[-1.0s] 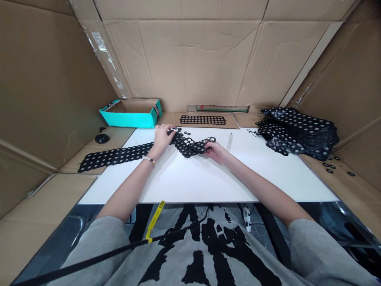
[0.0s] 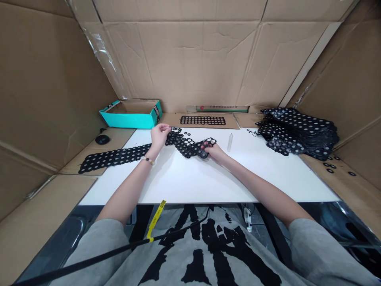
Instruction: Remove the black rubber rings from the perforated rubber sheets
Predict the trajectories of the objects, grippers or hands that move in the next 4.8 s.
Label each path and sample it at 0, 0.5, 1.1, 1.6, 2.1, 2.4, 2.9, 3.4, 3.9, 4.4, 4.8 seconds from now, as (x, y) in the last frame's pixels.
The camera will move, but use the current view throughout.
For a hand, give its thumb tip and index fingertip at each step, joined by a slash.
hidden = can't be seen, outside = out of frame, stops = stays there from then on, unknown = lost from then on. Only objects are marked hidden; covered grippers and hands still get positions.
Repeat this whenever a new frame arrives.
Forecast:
left hand: (173, 129)/(172, 129) (184, 135)/(184, 133) (182, 134)/(183, 137) (170, 130)/(171, 126) (197, 146)/(196, 146) (197, 144)/(196, 145) (176, 130)/(177, 131) (170, 132)/(170, 132) (170, 131)/(171, 133) (174, 134)/(175, 129) (178, 140)/(181, 140)
right hand: (205, 152)/(204, 146) (204, 151)/(203, 145) (204, 153)/(201, 146) (205, 153)/(199, 146) (204, 148)/(199, 145) (204, 141)/(201, 143) (202, 149)/(208, 150) (201, 150)/(201, 145) stops

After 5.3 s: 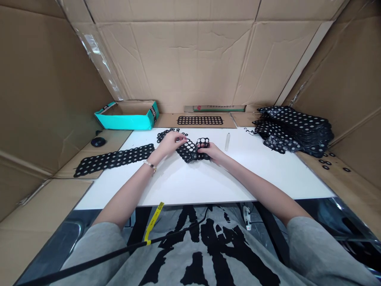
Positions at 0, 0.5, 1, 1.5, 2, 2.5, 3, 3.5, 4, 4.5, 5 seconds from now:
black perforated rubber sheet: (192, 150) (196, 151) (191, 152) (193, 151) (193, 147) (192, 147) (199, 148) (200, 147) (201, 147) (200, 147) (197, 146)
left hand: (187, 142)/(187, 141) (197, 151)/(196, 150) (166, 134)/(165, 134) (186, 145)/(184, 145) (184, 139)/(184, 140) (164, 134)/(164, 132) (195, 151)/(193, 150) (193, 150)/(194, 145) (193, 148)/(194, 147) (195, 151)/(198, 150) (189, 143)/(189, 144)
right hand: (197, 151)/(199, 148) (199, 152)/(199, 149) (201, 153)/(201, 149) (201, 152)/(200, 148) (201, 152)/(200, 147) (202, 153)/(200, 147) (202, 151)/(199, 145) (203, 150)/(199, 143) (203, 145)/(200, 142) (196, 148)/(199, 147) (201, 150)/(201, 145)

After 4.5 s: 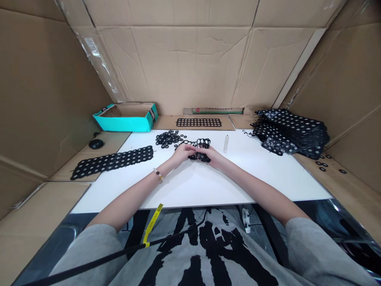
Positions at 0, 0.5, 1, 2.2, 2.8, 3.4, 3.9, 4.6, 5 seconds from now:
black perforated rubber sheet: (199, 149) (196, 148) (192, 149) (192, 151) (196, 150) (190, 153) (198, 151) stops
left hand: (194, 153)/(197, 152) (189, 145)/(188, 146) (164, 137)/(164, 135) (177, 140)/(176, 139) (190, 145)/(190, 147) (169, 137)/(167, 137) (197, 157)/(193, 153) (174, 137)/(172, 136) (169, 134)/(169, 135)
right hand: (195, 150)/(198, 149) (200, 152)/(200, 148) (204, 152)/(203, 148) (204, 152)/(203, 144) (200, 153)/(200, 144) (202, 154)/(198, 144) (196, 151)/(196, 145) (200, 155)/(198, 150) (198, 152)/(198, 149)

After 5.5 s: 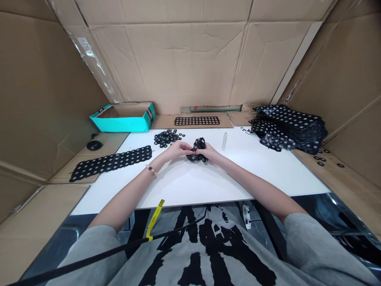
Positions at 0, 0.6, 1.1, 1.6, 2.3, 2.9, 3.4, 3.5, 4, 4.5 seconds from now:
black perforated rubber sheet: (198, 150) (194, 152) (197, 147) (197, 148) (200, 144) (194, 151) (196, 147) (196, 145) (198, 141) (196, 142)
left hand: (194, 154)/(192, 153) (165, 135)/(164, 136) (191, 148)/(189, 148) (173, 135)/(174, 135) (192, 149)/(189, 146) (170, 134)/(166, 133) (167, 133)/(167, 132) (173, 134)/(173, 135) (187, 143)/(184, 144) (187, 144)/(186, 143)
right hand: (196, 153)/(194, 149) (199, 154)/(196, 148) (198, 148)/(197, 143) (199, 150)/(199, 143) (198, 144)/(198, 141) (198, 152)/(197, 145) (199, 151)/(199, 143) (199, 149)/(199, 142) (201, 145)/(201, 139) (198, 147)/(199, 141)

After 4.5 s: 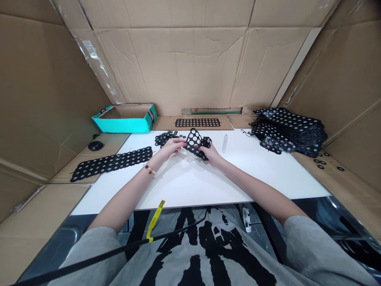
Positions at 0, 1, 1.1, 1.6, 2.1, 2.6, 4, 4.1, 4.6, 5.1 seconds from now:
left hand: (188, 145)/(186, 144) (184, 140)/(184, 141) (190, 145)/(188, 144) (179, 137)/(177, 136) (168, 135)/(167, 132) (196, 149)/(193, 147) (194, 150)/(193, 146) (196, 151)/(194, 148) (166, 133)/(163, 132) (185, 144)/(184, 142)

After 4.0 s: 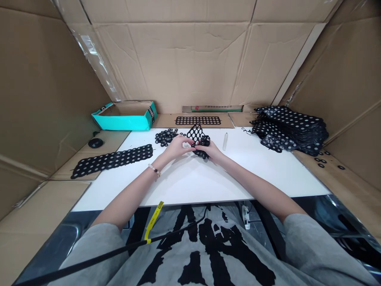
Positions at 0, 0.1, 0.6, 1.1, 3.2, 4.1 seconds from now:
left hand: (194, 148)/(193, 144) (196, 149)/(194, 146) (166, 131)/(164, 130) (185, 142)/(184, 140) (165, 134)/(165, 133) (186, 140)/(185, 138)

